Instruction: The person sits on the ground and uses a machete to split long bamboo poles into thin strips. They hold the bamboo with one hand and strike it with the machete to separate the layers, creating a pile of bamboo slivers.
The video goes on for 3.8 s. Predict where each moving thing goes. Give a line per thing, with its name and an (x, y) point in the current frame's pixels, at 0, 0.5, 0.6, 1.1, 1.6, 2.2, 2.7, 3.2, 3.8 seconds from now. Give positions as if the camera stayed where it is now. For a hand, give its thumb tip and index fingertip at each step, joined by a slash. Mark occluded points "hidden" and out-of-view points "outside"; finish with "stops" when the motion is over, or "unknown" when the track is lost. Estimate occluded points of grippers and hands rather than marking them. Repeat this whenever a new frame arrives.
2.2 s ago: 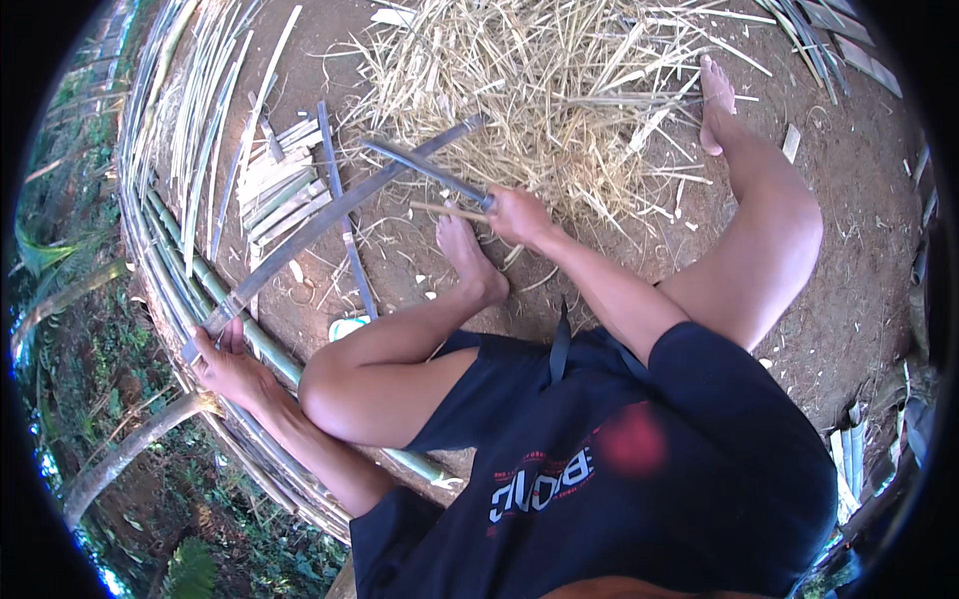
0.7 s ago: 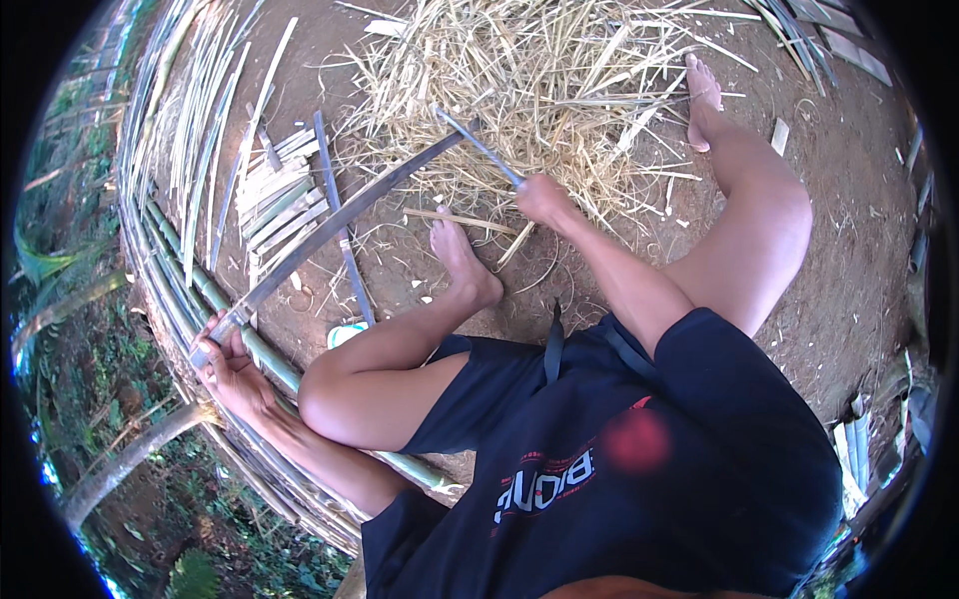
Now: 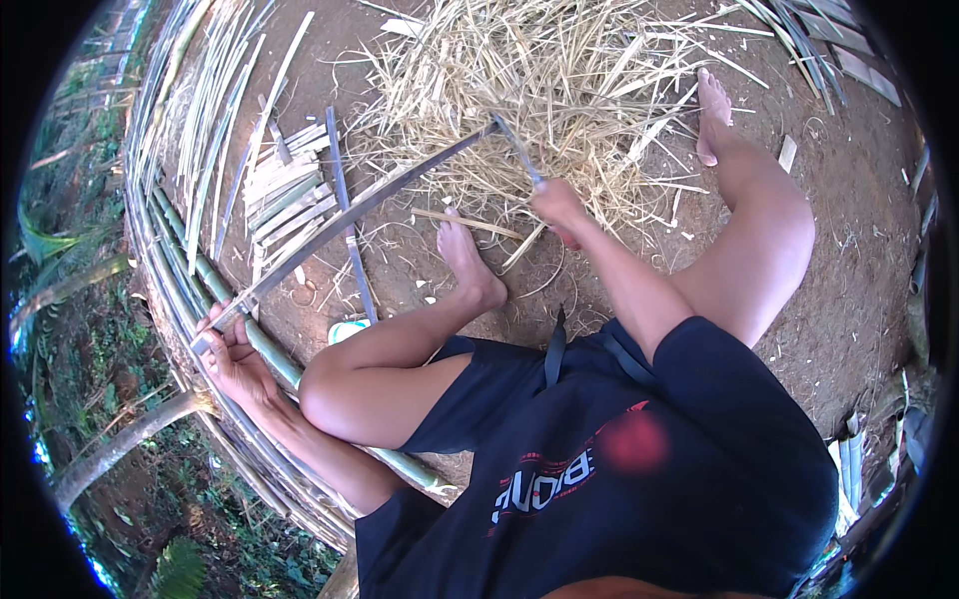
machete with reddish handle: (530, 169) (435, 211) (406, 228) (420, 224) (535, 166) (413, 213) (402, 252) (535, 185) (433, 206)
flat bamboo strip with one dark side: (339, 222) (335, 228) (333, 237) (330, 233) (334, 223) (318, 241) (324, 245) (327, 232) (325, 257)
left hand: (208, 339)/(215, 323) (213, 340)/(216, 326) (213, 339)/(219, 328) (210, 334)/(227, 342) (200, 329)/(218, 330) (166, 367)/(185, 334) (171, 376)/(194, 360) (171, 357)/(191, 354) (176, 370)/(222, 390)
right hand: (537, 201)/(540, 203) (486, 236)/(485, 232) (471, 251)/(470, 246) (484, 236)/(481, 230) (541, 201)/(543, 199) (463, 251)/(463, 243) (477, 265)/(468, 250) (543, 213)/(544, 214) (475, 245)/(475, 243)

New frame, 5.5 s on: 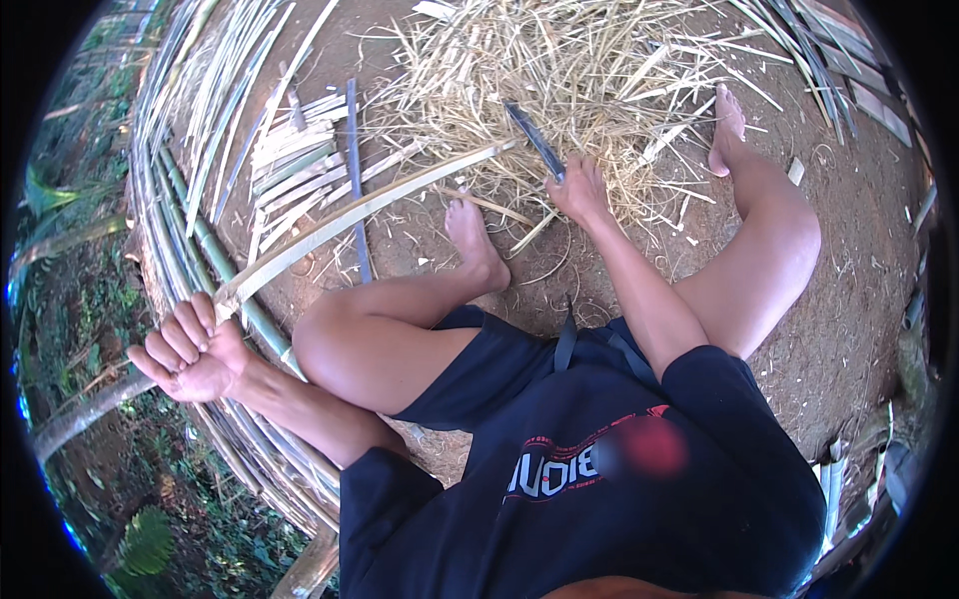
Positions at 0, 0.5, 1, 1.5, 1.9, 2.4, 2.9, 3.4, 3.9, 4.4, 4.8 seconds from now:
machete with reddish handle: (551, 162) (557, 171) (557, 171) (551, 162) (541, 173) (558, 218) (423, 191) (545, 164) (532, 165) (533, 174) (524, 180)
flat bamboo strip with one dark side: (328, 229) (265, 185) (519, 135) (338, 36) (351, 92) (340, 108) (346, 140) (343, 136) (343, 135) (336, 159) (360, 154)
right hand: (552, 181)/(563, 159) (474, 217)/(475, 207) (505, 150)/(494, 165) (564, 176)/(572, 170) (546, 210)/(557, 202) (555, 258)/(562, 262) (475, 245)/(480, 228) (552, 210)/(549, 207) (557, 211)/(555, 208) (540, 200)/(551, 198) (530, 194)/(535, 207)

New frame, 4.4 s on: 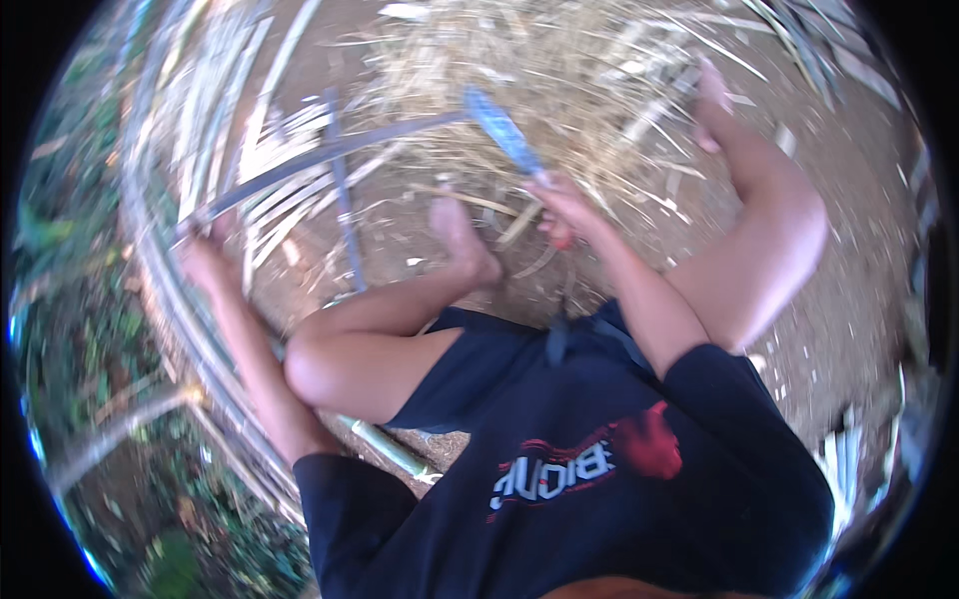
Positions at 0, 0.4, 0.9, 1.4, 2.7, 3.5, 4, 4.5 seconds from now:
machete with reddish handle: (524, 159) (515, 165) (530, 159) (526, 160) (524, 177) (535, 178) (521, 180) (529, 180)
flat bamboo strip with one dark side: (324, 153) (348, 147) (351, 152) (353, 154) (359, 165) stops
left hand: (200, 206)/(205, 203) (208, 214)/(218, 208) (215, 223)/(223, 214) (224, 222)/(229, 216) (225, 223)/(223, 226) stops
right hand: (532, 184)/(543, 183) (522, 178)/(527, 192) (525, 180)/(532, 195) (528, 177)/(534, 193) (526, 198)/(532, 207) stops

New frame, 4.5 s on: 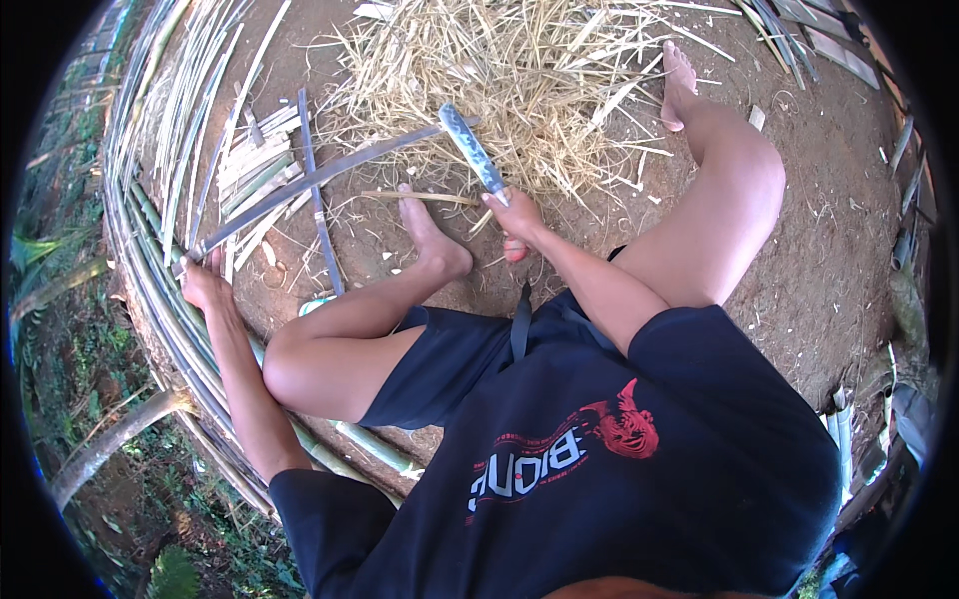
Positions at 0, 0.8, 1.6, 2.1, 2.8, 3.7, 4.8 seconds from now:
machete with reddish handle: (487, 174) (473, 176) (475, 179) (483, 179) (484, 178) (466, 152) (489, 155)
flat bamboo strip with one dark side: (321, 174) (318, 178) (312, 175) (312, 172) (312, 168) (294, 171) (302, 162)
left hand: (197, 248)/(199, 250) (193, 250)/(200, 241) (198, 244)/(193, 251) (178, 240)/(187, 235) (171, 235)/(182, 228) (122, 268)/(139, 227) (102, 265)/(146, 226)
right hand: (486, 194)/(494, 207) (482, 195)/(493, 204) (482, 199)/(496, 209) (485, 204)/(494, 218) (483, 200)/(495, 212) (468, 209)/(481, 202) (502, 190)/(504, 185)

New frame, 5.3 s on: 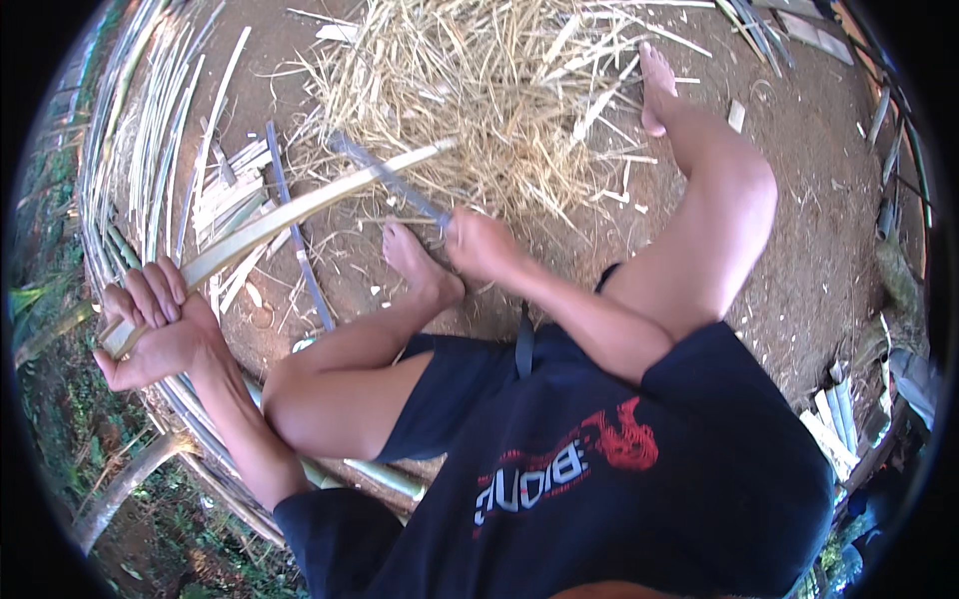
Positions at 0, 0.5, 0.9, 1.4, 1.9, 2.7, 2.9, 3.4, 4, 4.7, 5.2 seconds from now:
machete with reddish handle: (420, 201) (490, 172) (473, 185) (491, 191) (464, 188) (494, 181) (439, 200) (379, 231) (483, 183) (428, 201) (378, 217)
flat bamboo strip with one dark side: (277, 219) (274, 208) (257, 225) (259, 229) (258, 226) (264, 211) (260, 213) (272, 227) (264, 219) (247, 250) (254, 271)
left hand: (90, 347)/(129, 306) (95, 347)/(129, 289) (93, 357)/(121, 309) (98, 370)/(116, 303) (93, 343)/(112, 301) (90, 318)/(112, 275) (91, 328)/(105, 277) (92, 334)/(124, 314) (92, 311)/(111, 274) (84, 385)/(124, 361) (94, 418)/(129, 392)
right hand: (459, 224)/(457, 225) (491, 206)/(490, 204) (492, 221)/(495, 214) (492, 215)/(498, 216) (475, 230)/(473, 224) (510, 219)/(510, 217) (491, 233)/(492, 231) (442, 257)/(452, 252) (491, 222)/(492, 222) (429, 243)/(441, 232) (431, 268)/(432, 256)

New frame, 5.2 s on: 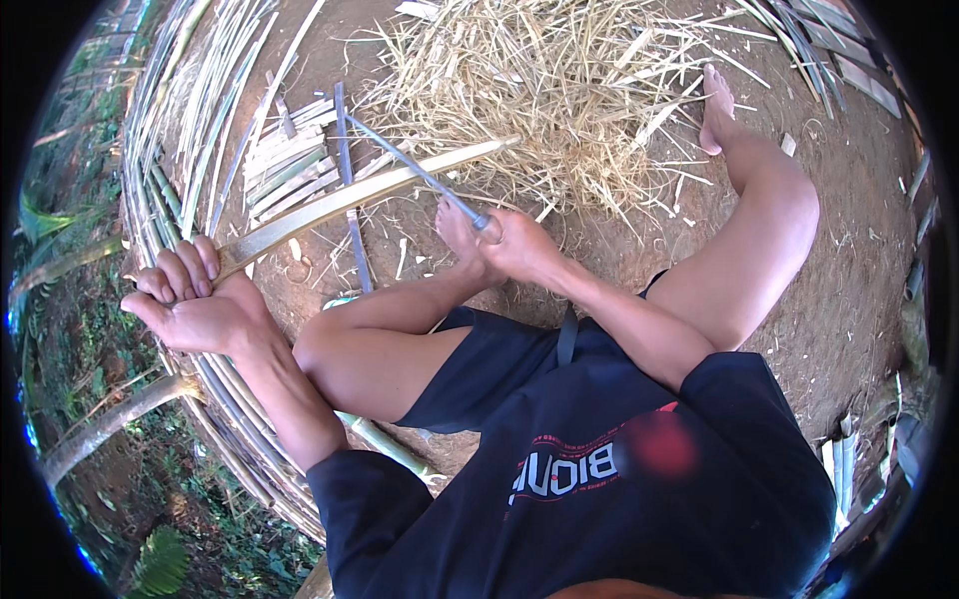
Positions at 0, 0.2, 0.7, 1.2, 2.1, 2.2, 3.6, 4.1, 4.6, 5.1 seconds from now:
machete with reddish handle: (442, 189) (413, 216) (469, 172) (456, 180) (510, 174) (492, 171) (530, 190) (492, 175) (481, 176) (532, 178)
flat bamboo strip with one dark side: (322, 207) (326, 205) (340, 195) (347, 187) (330, 169) (328, 166) (337, 147) (341, 150) (345, 145) (340, 141)
left hand: (113, 321)/(162, 299) (111, 319)/(165, 300) (100, 302)/(156, 293) (96, 280)/(150, 284) (94, 237)/(130, 227) (95, 231)/(129, 219) (102, 194)/(126, 174) (116, 205)/(127, 202) (109, 198)/(117, 197) (111, 193)/(123, 189)
right hand: (486, 245)/(488, 235) (487, 252)/(485, 242) (513, 215)/(511, 213) (506, 220)/(508, 220) (518, 209)/(519, 208) (508, 210)/(511, 209) (518, 215)/(522, 217) (511, 219)/(517, 223) (514, 217)/(515, 219) (545, 213)/(549, 220)

